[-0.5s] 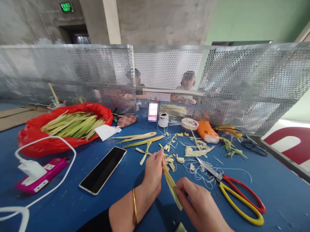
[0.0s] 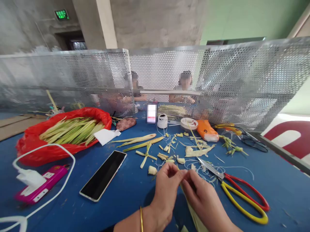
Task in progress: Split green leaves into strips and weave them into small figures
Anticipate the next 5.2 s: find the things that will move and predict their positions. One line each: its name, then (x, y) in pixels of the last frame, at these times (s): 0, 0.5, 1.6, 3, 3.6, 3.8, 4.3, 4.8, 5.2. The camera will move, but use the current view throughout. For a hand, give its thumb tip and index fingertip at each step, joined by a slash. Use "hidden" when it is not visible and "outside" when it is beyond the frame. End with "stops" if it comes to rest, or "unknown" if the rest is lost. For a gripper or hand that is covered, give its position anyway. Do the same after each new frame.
pale green leaf: (191, 208) (186, 177) (182, 181) (192, 181) (184, 180) (187, 178) (192, 176) (197, 180) (191, 182)
left hand: (186, 170)/(179, 175) (183, 168)/(178, 162) (175, 157)/(173, 167) (187, 169)/(188, 182) (176, 157)/(174, 165) (179, 160)/(180, 167) (194, 175)/(193, 184) (197, 181)/(193, 191) (201, 184)/(197, 191)
right hand: (182, 179)/(185, 188) (182, 175)/(185, 182) (184, 175)/(188, 184) (193, 166)/(198, 181) (186, 172)/(194, 188) (188, 171)/(196, 187) (193, 165)/(199, 181) (198, 161)/(202, 176) (192, 165)/(197, 180)

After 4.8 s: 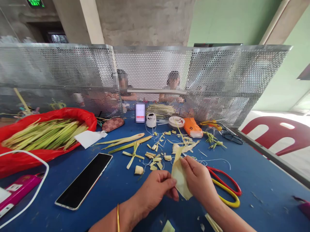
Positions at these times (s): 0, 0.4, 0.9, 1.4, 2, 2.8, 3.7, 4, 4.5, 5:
pale green leaf: (180, 176) (175, 178) (174, 181) (178, 193) (164, 167) (161, 164) (157, 164) (156, 161) (158, 167) (159, 159)
left hand: (180, 177)/(176, 188) (183, 180)/(180, 187) (176, 172)/(175, 173) (178, 177)/(176, 177) (164, 163)/(166, 163) (159, 158)/(162, 159) (163, 160)/(163, 162) (157, 155)/(157, 157) (154, 150)/(152, 155) (168, 165)/(168, 168)
right hand: (182, 157)/(186, 171) (176, 162)/(181, 176) (176, 162)/(180, 175) (182, 157)/(182, 166) (169, 173)/(166, 169) (173, 173)/(166, 167) (172, 176)/(162, 173) (176, 165)/(175, 172) (163, 178)/(170, 188) (166, 175)/(168, 177)

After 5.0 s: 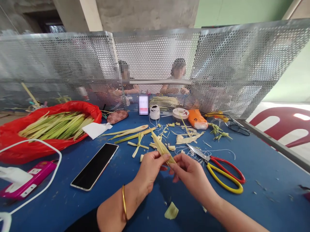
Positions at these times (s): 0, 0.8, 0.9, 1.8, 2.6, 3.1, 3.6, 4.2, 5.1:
pale green leaf: (163, 149) (166, 147) (165, 146) (175, 148) (168, 148) (167, 152) (170, 151) (171, 150) (172, 148)
left hand: (171, 153)/(172, 157) (175, 161)/(174, 161) (175, 160)/(173, 161) (183, 169)/(179, 164) (175, 163)/(175, 162) (175, 164)/(176, 165) (178, 163)/(179, 167) (179, 164)/(181, 170) (178, 164)/(179, 167)
right hand: (170, 163)/(172, 165) (175, 164)/(174, 169) (175, 164)/(174, 169) (177, 164)/(187, 163) (178, 161)/(174, 161) (179, 164)/(173, 166) (178, 160)/(180, 166) (179, 161)/(180, 165) (178, 161)/(181, 161)

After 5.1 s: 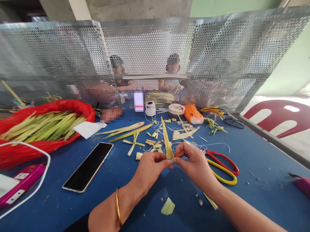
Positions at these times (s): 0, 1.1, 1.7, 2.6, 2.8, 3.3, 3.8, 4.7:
pale green leaf: (168, 144) (165, 145) (165, 148) (163, 146) (166, 146) (166, 147) (166, 151) (167, 146)
left hand: (174, 160)/(175, 163) (173, 158)/(175, 161) (171, 156)/(174, 162) (172, 154)/(171, 162) (173, 155)/(173, 166) (172, 154)/(174, 162) (170, 155)/(173, 162) (173, 157)/(173, 157)
right hand: (173, 157)/(177, 157) (175, 154)/(175, 161) (174, 153)/(173, 158) (174, 157)/(170, 162) (174, 156)/(174, 162) (174, 153)/(177, 157) (176, 155)/(171, 159) (173, 157)/(174, 162)

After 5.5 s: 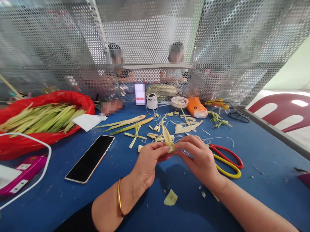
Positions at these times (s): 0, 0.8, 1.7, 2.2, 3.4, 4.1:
pale green leaf: (168, 139) (169, 140) (172, 142) (171, 139) (168, 143) (175, 147)
left hand: (174, 147)/(174, 145) (173, 148)/(175, 150) (177, 150)/(174, 150) (174, 147)/(172, 146) (174, 147)/(173, 151) (179, 151)/(180, 150)
right hand: (176, 149)/(173, 149) (175, 150)/(173, 154) (176, 151)/(180, 143) (174, 146)/(175, 144) (176, 149)/(173, 155) (175, 153)/(176, 151)

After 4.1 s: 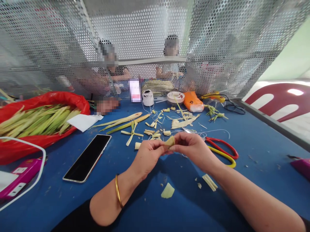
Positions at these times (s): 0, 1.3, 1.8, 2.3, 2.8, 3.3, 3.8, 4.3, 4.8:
pale green leaf: (170, 142) (160, 134) (158, 132) (158, 131) (157, 131) (166, 137) (163, 141) (160, 137) (161, 138)
red and yellow handled scissors: (211, 146) (204, 142) (210, 143) (203, 149) (194, 158) (189, 161) (189, 161) (190, 159) (189, 162)
left hand: (174, 146)/(175, 145) (162, 137)/(162, 140) (157, 136)/(159, 138) (157, 135)/(159, 137) (158, 135)/(159, 137) (168, 140)/(169, 142) (168, 140)/(168, 143) (164, 137)/(163, 138) (166, 138)/(164, 139)
right hand: (170, 148)/(171, 146) (199, 147)/(196, 144) (223, 153)/(213, 135) unknown

